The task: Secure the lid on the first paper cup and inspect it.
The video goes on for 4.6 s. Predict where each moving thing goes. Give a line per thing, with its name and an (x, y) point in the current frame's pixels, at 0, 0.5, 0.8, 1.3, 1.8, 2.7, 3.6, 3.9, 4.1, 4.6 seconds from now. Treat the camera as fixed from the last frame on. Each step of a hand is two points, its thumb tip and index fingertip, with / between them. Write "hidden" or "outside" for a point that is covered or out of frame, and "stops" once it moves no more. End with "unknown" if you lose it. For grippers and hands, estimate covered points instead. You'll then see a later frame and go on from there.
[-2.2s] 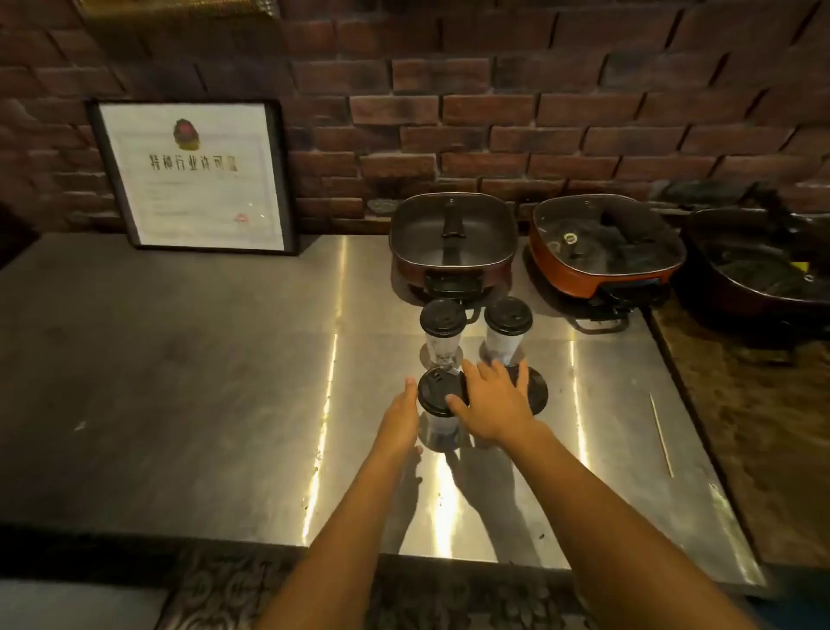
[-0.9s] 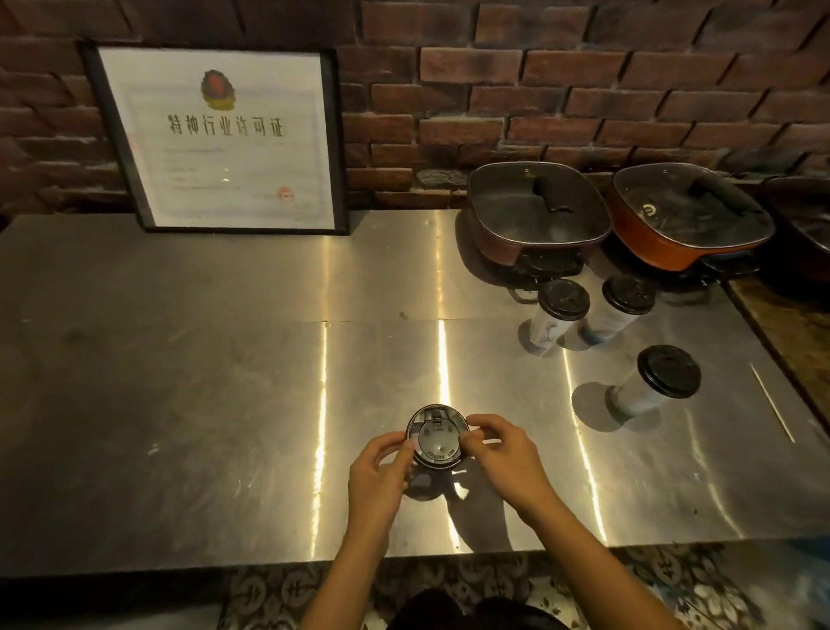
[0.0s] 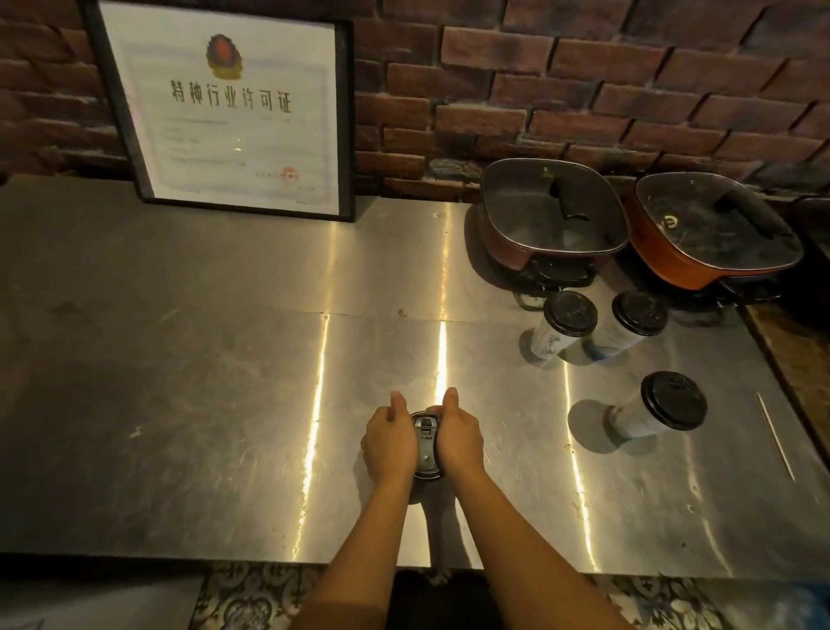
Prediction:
white paper cup with black lid: (425, 444) (422, 448) (419, 448) (419, 448) (415, 451) (446, 438) (468, 442) (474, 441) (480, 439) (483, 438)
left hand: (390, 394)/(408, 415) (408, 359)/(411, 388) (378, 371)/(393, 391) (367, 394)/(391, 410) (399, 362)/(402, 366) (402, 420)/(408, 428) (422, 426)/(426, 425) (429, 425)/(431, 424) (440, 434)/(428, 410) (443, 435)/(435, 422)
right hand: (453, 391)/(421, 415) (462, 437)/(436, 449) (463, 389)/(441, 400) (451, 393)/(418, 414) (433, 394)/(421, 387) (451, 391)/(454, 398) (503, 401)/(486, 399) (509, 406)/(492, 405) (515, 405)/(498, 403) (518, 402)/(504, 395)

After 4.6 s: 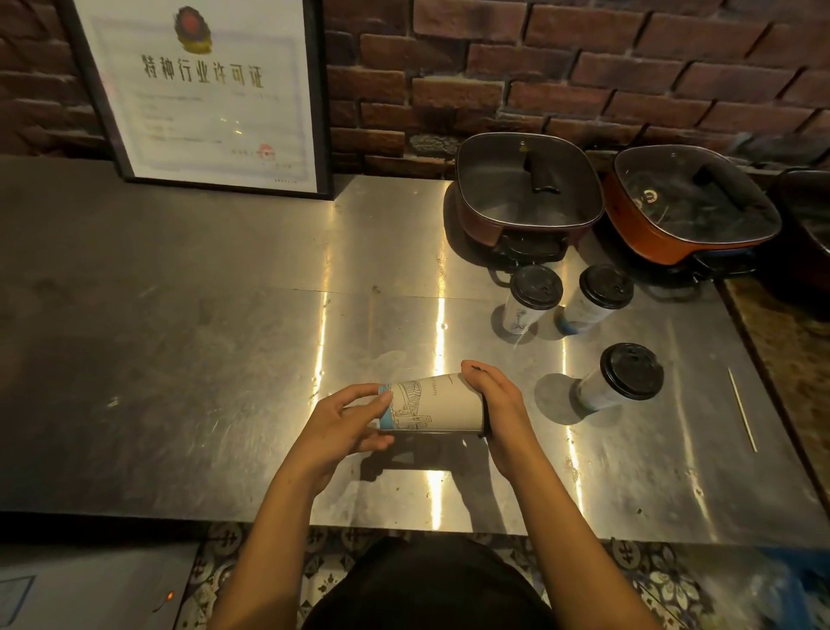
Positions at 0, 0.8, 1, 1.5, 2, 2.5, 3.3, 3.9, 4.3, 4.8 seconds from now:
white paper cup with black lid: (434, 404) (442, 403) (441, 402) (440, 408) (440, 410) (445, 406) (435, 401) (334, 373) (319, 373) (318, 374)
left hand: (391, 400)/(390, 389) (395, 404)/(393, 385) (392, 391)/(392, 381) (395, 413)/(393, 385) (394, 408)/(393, 384) (414, 406)/(407, 364) (423, 384)/(423, 355) (311, 379)/(309, 358) (291, 375)/(296, 360) (282, 358)/(278, 358)
right hand: (465, 369)/(457, 364) (473, 370)/(463, 367) (472, 372)/(461, 369) (472, 373)/(462, 366) (471, 376)/(462, 373) (472, 378)/(455, 383) (465, 368)/(450, 381) (361, 364)/(346, 358) (338, 364)/(339, 348) (355, 359)/(366, 343)

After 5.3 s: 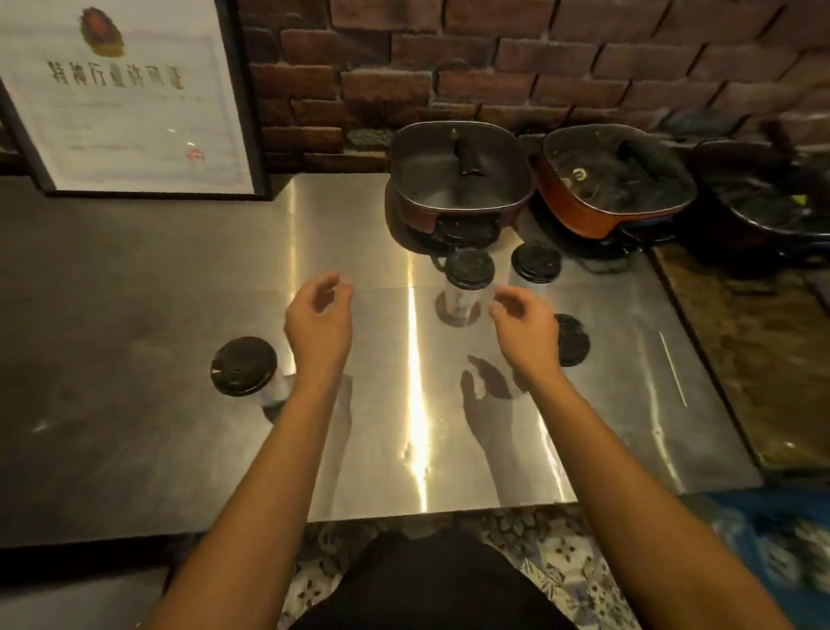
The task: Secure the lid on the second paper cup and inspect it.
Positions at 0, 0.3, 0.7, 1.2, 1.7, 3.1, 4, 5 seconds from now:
white paper cup with black lid: (565, 343) (565, 343) (534, 349) (417, 393) (387, 414) (390, 414) (408, 424) (404, 422)
left hand: (342, 282)/(338, 274) (520, 329)/(515, 328) (522, 340)/(509, 338) (388, 387)/(392, 385) (349, 403)/(359, 406) (349, 369)/(374, 386) (369, 346)/(389, 366) (370, 345)/(394, 363)
right hand: (494, 304)/(495, 291) (586, 320)/(598, 304) (564, 341)/(563, 328) (444, 379)/(440, 368) (410, 408)/(411, 389) (406, 365)/(386, 391) (443, 384)/(433, 377) (435, 377)/(414, 399)

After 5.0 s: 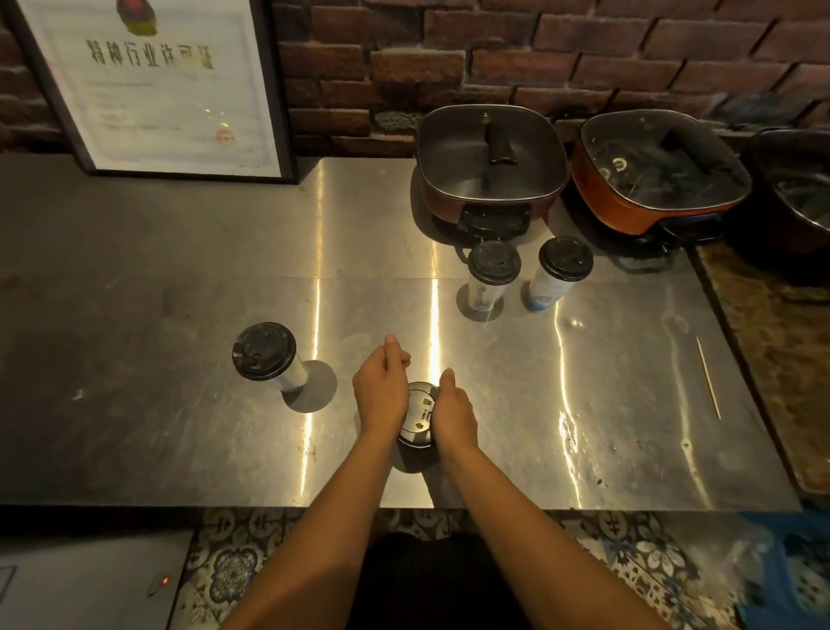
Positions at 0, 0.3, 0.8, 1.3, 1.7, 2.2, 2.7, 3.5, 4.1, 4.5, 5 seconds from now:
white paper cup with black lid: (418, 416) (419, 417) (400, 417) (425, 396) (457, 408) (461, 402) (453, 399) (467, 398) stops
left hand: (386, 338)/(410, 357) (400, 337)/(420, 353) (356, 344)/(381, 354) (347, 369)/(374, 381) (404, 385)/(411, 398) (414, 400)/(411, 387) (410, 389)/(410, 380) (420, 404)/(413, 378) (424, 397)/(415, 378) (420, 398)/(413, 376) (424, 388)/(415, 373)
right hand: (451, 373)/(429, 394) (436, 373)/(454, 372) (375, 416)/(383, 385) (398, 388)/(416, 365) (496, 362)/(480, 384) (495, 359)/(482, 376) (491, 358)/(477, 373) (497, 360)/(486, 354) stops

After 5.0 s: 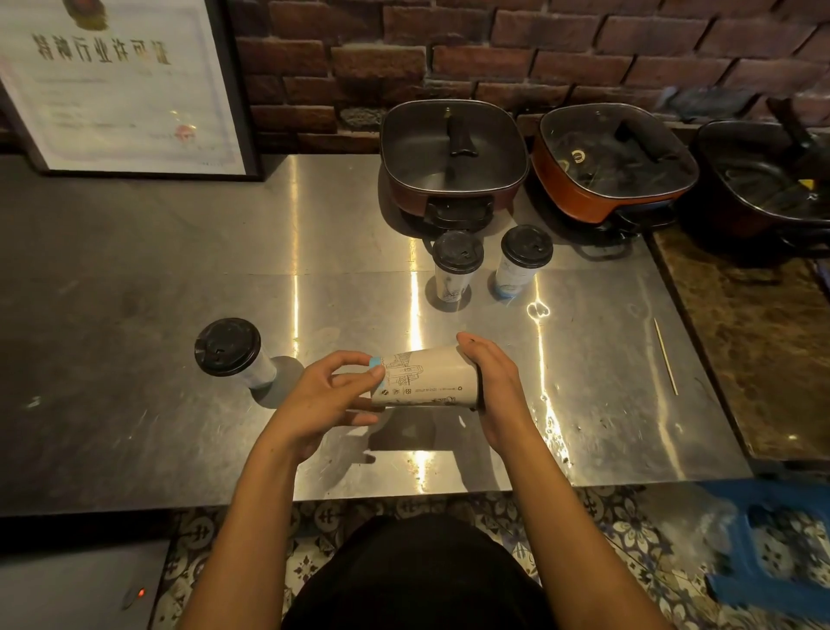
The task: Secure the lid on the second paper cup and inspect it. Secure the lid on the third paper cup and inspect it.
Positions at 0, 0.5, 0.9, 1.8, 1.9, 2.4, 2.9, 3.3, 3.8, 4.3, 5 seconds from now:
white paper cup with black lid: (428, 378) (437, 374) (472, 375) (367, 366) (355, 363) (328, 342) (325, 350) (324, 353) (311, 355) stops
white paper cup with black lid: (455, 265) (455, 265) (455, 265) (455, 265) (455, 265) (455, 265) (455, 265) (455, 265) (455, 265) (456, 264) (469, 337)
left hand: (384, 373)/(378, 361) (402, 383)/(390, 348) (492, 389)/(476, 325) (366, 364)/(362, 347) (338, 362)/(333, 341) (295, 370)/(285, 331) (293, 369)/(286, 336) (292, 375)/(270, 333) (371, 312)/(359, 281) (452, 253)/(423, 235) (455, 336)/(437, 315)
right hand: (461, 341)/(451, 335) (476, 343)/(462, 335) (482, 357)/(446, 357) (388, 329)/(387, 328) (370, 332)/(365, 329) (335, 337)/(342, 323) (335, 340)/(337, 325) (343, 337)/(361, 320) (436, 280)/(452, 268) (465, 253)/(478, 227) (502, 327)/(494, 320)

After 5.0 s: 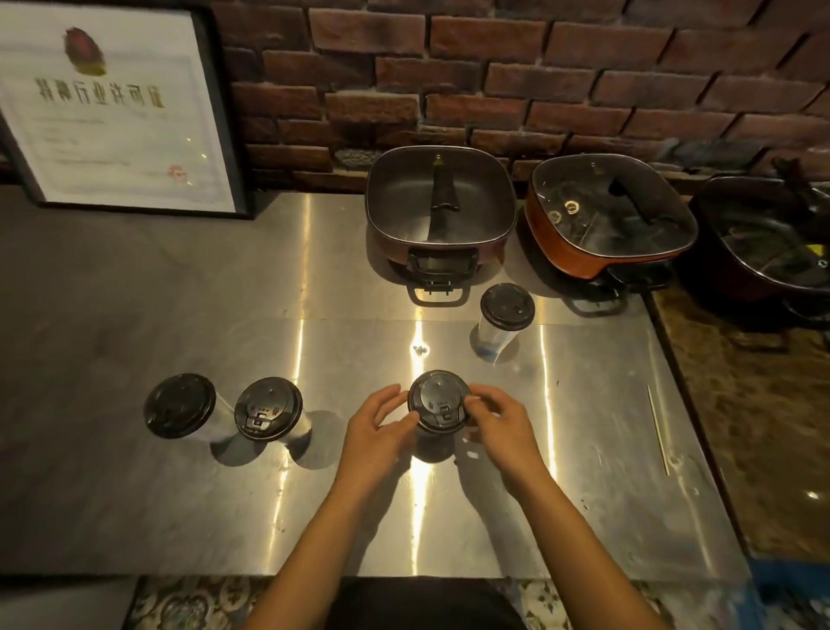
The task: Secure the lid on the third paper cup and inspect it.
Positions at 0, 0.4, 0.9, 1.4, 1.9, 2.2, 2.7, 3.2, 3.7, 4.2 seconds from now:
white paper cup with black lid: (438, 404) (437, 431) (441, 427) (438, 431) (451, 435) (446, 435) (445, 433) (442, 434) (434, 429) (424, 448)
left hand: (415, 410)/(400, 384) (415, 444)/(406, 414) (420, 364)/(420, 376) (404, 369)/(417, 382) (420, 344)/(440, 362) (401, 372)/(421, 387) (394, 369)/(421, 384) (417, 351)/(438, 372) (364, 392)/(386, 402) (380, 431)/(390, 446)
right hand: (470, 399)/(464, 390) (468, 429)/(463, 420) (455, 367)/(444, 377) (461, 376)/(438, 391) (492, 404)/(482, 407) (472, 375)/(457, 389) (471, 380)/(458, 391) (459, 393)/(469, 373) (404, 434)/(415, 386) (450, 399)/(443, 407)

